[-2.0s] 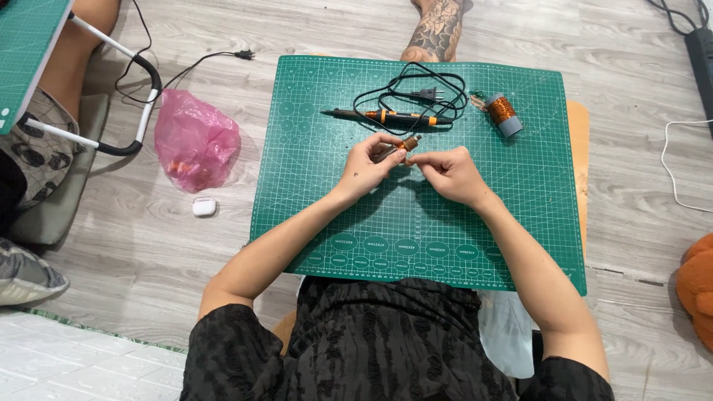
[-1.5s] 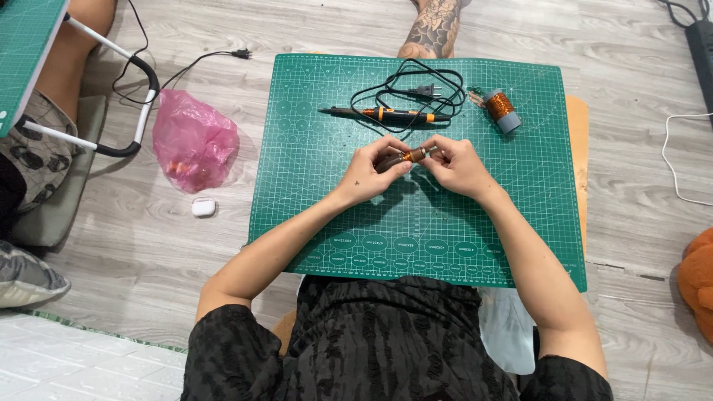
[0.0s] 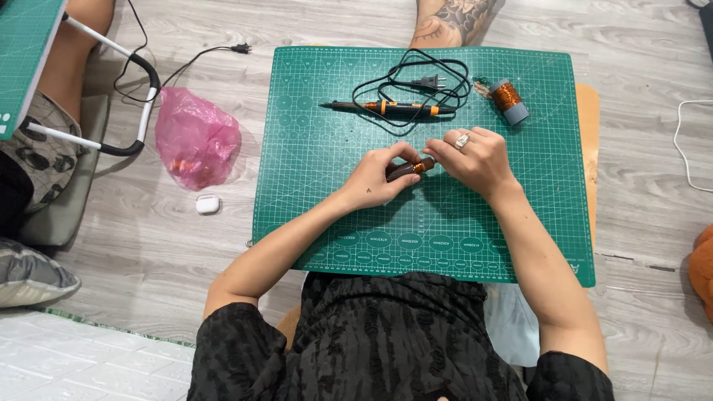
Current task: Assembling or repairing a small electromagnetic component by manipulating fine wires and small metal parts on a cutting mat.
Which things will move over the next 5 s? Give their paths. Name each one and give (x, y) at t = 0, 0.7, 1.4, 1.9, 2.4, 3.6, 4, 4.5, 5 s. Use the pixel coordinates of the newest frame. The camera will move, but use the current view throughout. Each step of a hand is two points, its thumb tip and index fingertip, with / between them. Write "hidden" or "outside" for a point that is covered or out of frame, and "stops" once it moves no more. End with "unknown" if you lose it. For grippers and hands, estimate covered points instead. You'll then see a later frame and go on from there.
small motor armature with copper windings: (405, 170) (395, 154) (397, 154) (406, 187) (402, 177) (398, 162) (408, 184) (403, 175) (398, 160)
left hand: (416, 179)/(418, 162) (405, 156)/(406, 148) (408, 157)/(399, 136) (414, 200)/(420, 180) (410, 188)/(416, 164) (413, 162)/(411, 145) (420, 195)/(428, 158) (412, 181)/(421, 157) (406, 164)/(410, 151)
right hand: (428, 141)/(435, 144) (433, 145)/(429, 151) (433, 154)/(423, 163) (428, 172)/(419, 170) (424, 155)/(423, 157) (429, 158)/(423, 164) (428, 164)/(426, 166) (423, 159)/(436, 162) (429, 150)/(424, 161)

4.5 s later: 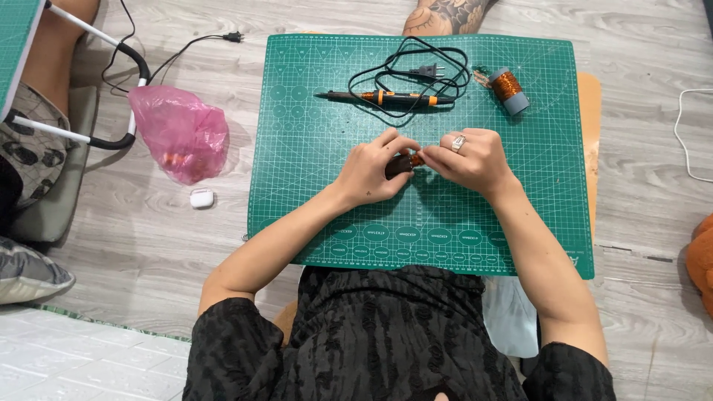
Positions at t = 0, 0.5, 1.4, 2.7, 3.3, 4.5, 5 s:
small motor armature with copper windings: (400, 165) (394, 149) (389, 145) (390, 148) (389, 153) (392, 150) (397, 153)
left hand: (409, 171)/(418, 146) (403, 154)/(407, 140) (404, 147)/(402, 134) (398, 157)/(403, 131) (407, 156)/(408, 125) (404, 156)/(409, 139) (413, 159)/(413, 139)
right hand: (421, 148)/(433, 152) (426, 140)/(421, 151) (429, 144)/(413, 155) (418, 147)/(415, 152) (424, 148)/(416, 162) (421, 144)/(416, 149) (428, 149)/(416, 153)

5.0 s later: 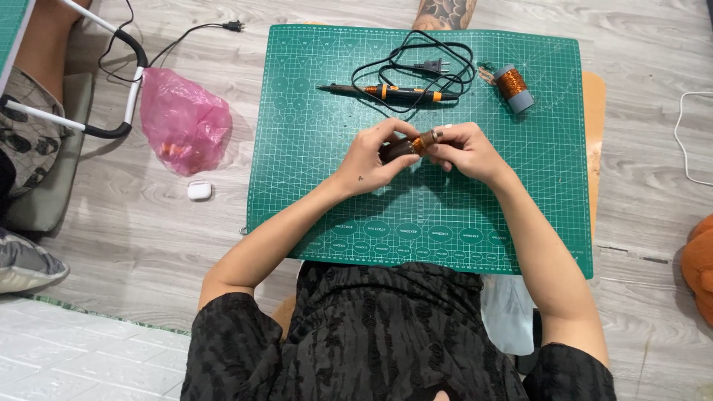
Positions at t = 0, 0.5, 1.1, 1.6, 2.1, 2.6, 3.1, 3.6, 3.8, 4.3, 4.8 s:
small motor armature with copper windings: (400, 149) (408, 166) (408, 164) (404, 160) stops
left hand: (416, 156)/(416, 136) (413, 172)/(417, 163) (410, 172)/(417, 166) (410, 173)/(417, 146) (408, 173)/(417, 144) (420, 176)/(427, 148) (469, 387)/(485, 397) outside outside outside (505, 272)/(540, 263)
right hand: (431, 146)/(419, 149) (435, 158)/(431, 165) (432, 157)/(427, 158) (425, 164)/(424, 160) (420, 173)/(426, 165) stops

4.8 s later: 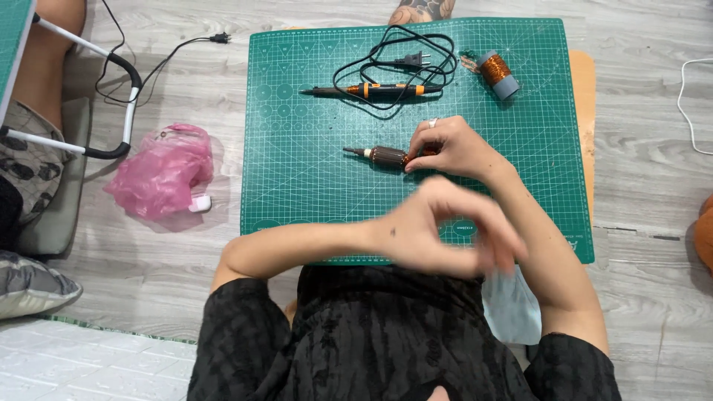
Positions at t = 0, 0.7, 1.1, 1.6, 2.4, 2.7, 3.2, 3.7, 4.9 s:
small motor armature with copper windings: (388, 158) (392, 157) (392, 156) (391, 155) (393, 147) (387, 139) (380, 124) (381, 125) (397, 156)
small coil of copper wire: (429, 150) (431, 149) (431, 150) (431, 147) (431, 142) (433, 139) (432, 134) (429, 144) (446, 130)
left hand: (485, 266)/(515, 255) (406, 172)/(404, 147) (405, 173)/(404, 152) (404, 166)/(402, 148) (404, 154)/(404, 138) (403, 142)/(402, 127) (394, 120)/(391, 109) (391, 117)/(389, 109) (415, 168)/(414, 121)
right hand: (410, 170)/(414, 161) (407, 164)/(408, 157) (406, 161)/(409, 155) (407, 154)/(409, 151) (410, 137)/(404, 141) (412, 128)/(403, 135) (412, 134)/(403, 114) (408, 137)/(397, 141) (420, 122)/(420, 125)

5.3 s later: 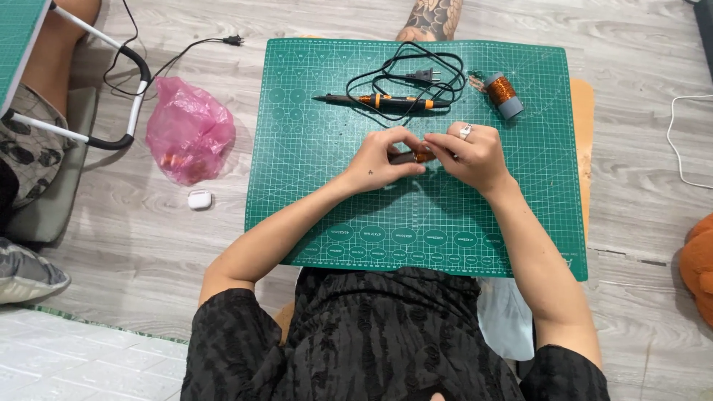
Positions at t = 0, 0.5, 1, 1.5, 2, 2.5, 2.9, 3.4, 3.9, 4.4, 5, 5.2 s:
small motor armature with copper windings: (402, 158) (390, 132) (395, 139) (403, 167) (396, 147) (392, 138) (405, 173) (397, 150) (394, 141) (407, 173) (403, 164) (399, 155)
small coil of copper wire: (451, 145) (447, 147) (447, 148) (447, 149) (447, 150) (447, 152) (450, 152) (446, 157) (442, 161) (453, 149) hidden hidden
left hand: (425, 168)/(425, 150) (410, 133)/(408, 124) (416, 144)/(404, 123) (415, 181)/(420, 146) (413, 151)/(411, 138) (411, 140)/(404, 124) (419, 183)/(431, 137) (411, 156)/(414, 145) (410, 146)/(407, 130) (421, 182)/(429, 155) (419, 175)/(416, 155) (413, 159)/(414, 150)
right hand: (430, 134)/(427, 138) (427, 135)/(417, 129) (429, 142)/(414, 146) (427, 150)/(427, 150) (416, 145)/(420, 147) (425, 143)/(414, 149) (425, 155)/(425, 157) (418, 146)/(423, 151) (426, 149)/(421, 154) (431, 145)/(424, 147) (424, 142)/(428, 147) (424, 144)/(427, 150)

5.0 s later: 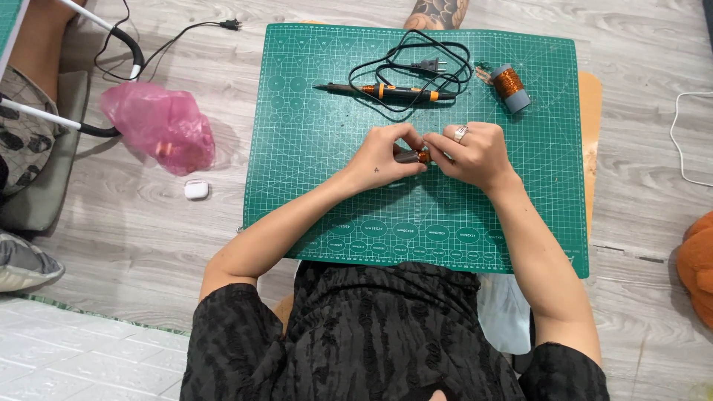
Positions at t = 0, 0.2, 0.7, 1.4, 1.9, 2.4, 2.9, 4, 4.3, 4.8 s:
small motor armature with copper windings: (405, 157) (402, 148) (398, 131) (403, 142) (396, 126) (391, 133) (381, 124) (406, 164) (405, 171) (410, 177)
left hand: (422, 169)/(420, 148) (417, 152)/(418, 143) (415, 130)/(416, 122) (418, 149)/(421, 128) (404, 121)/(401, 108) (404, 119)/(399, 99) (392, 105)/(389, 97) (421, 167)/(431, 139) (422, 176)/(433, 143) (425, 188)/(425, 142)
right hand: (429, 135)/(433, 140) (429, 136)/(432, 143) (433, 131)/(423, 135) (443, 141)/(427, 151) (443, 139)/(412, 143) (437, 140)/(407, 149) (421, 143)/(410, 142) (446, 134)/(419, 131) (441, 131)/(423, 133) (437, 127)/(425, 133)

